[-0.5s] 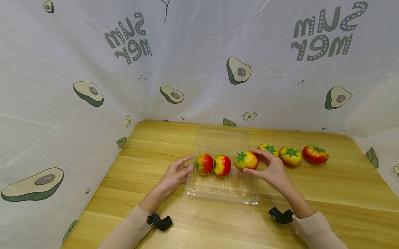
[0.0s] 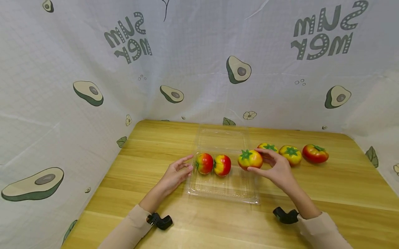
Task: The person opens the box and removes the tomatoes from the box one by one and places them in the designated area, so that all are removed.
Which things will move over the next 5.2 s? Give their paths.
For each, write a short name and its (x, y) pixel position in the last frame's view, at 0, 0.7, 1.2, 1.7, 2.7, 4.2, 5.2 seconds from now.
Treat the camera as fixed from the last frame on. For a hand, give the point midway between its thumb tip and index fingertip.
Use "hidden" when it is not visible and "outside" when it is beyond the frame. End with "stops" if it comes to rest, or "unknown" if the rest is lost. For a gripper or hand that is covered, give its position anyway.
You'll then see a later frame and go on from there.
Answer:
red-yellow tomato: (250, 160) (258, 159) (266, 162) (271, 165) (271, 171) (272, 173) (274, 174)
right hand: (260, 160) (269, 158) (278, 162) (283, 165) (284, 170) (284, 173) (287, 172)

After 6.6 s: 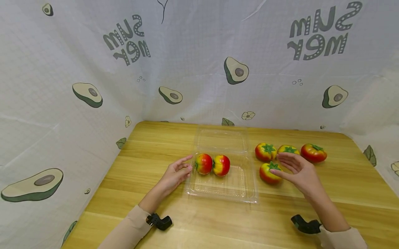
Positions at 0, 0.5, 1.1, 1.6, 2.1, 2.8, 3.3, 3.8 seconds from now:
right hand: (284, 163) (275, 161) (264, 160) (254, 161) (245, 161) (235, 161) (228, 161) (227, 161)

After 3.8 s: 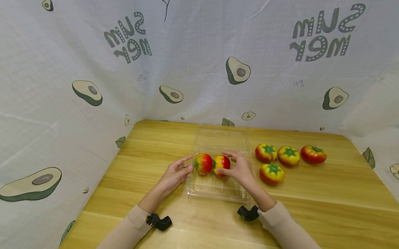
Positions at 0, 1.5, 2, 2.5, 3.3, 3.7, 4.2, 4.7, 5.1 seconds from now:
red-yellow tomato: (222, 166) (223, 167) (225, 168) (226, 169) (227, 167) (228, 166) (230, 166) (232, 167) (237, 167)
right hand: (227, 162) (229, 166) (231, 167) (232, 168) (234, 165) (235, 165) (237, 165) (240, 165) (244, 166)

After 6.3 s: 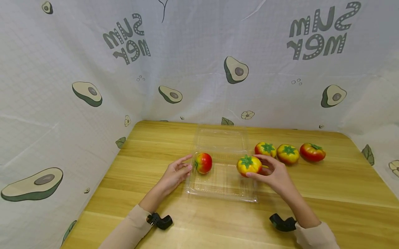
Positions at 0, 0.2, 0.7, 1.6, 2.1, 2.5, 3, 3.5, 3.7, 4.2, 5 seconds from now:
red-yellow tomato: (249, 166) (252, 166) (257, 167) (273, 167) (285, 167) (292, 167) (298, 168) (300, 168) (299, 169) stops
right hand: (259, 165) (262, 165) (268, 166) (285, 166) (298, 165) (304, 166) (312, 166) (315, 165) (313, 166) (311, 168) (310, 171)

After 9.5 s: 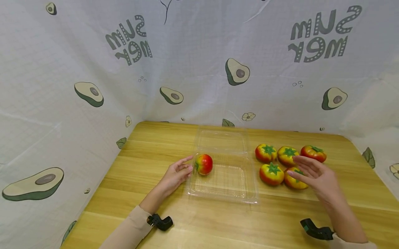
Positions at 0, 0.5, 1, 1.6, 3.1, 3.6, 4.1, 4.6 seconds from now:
right hand: (301, 166) (287, 165) (268, 161) (248, 157) (217, 159) (211, 160) stops

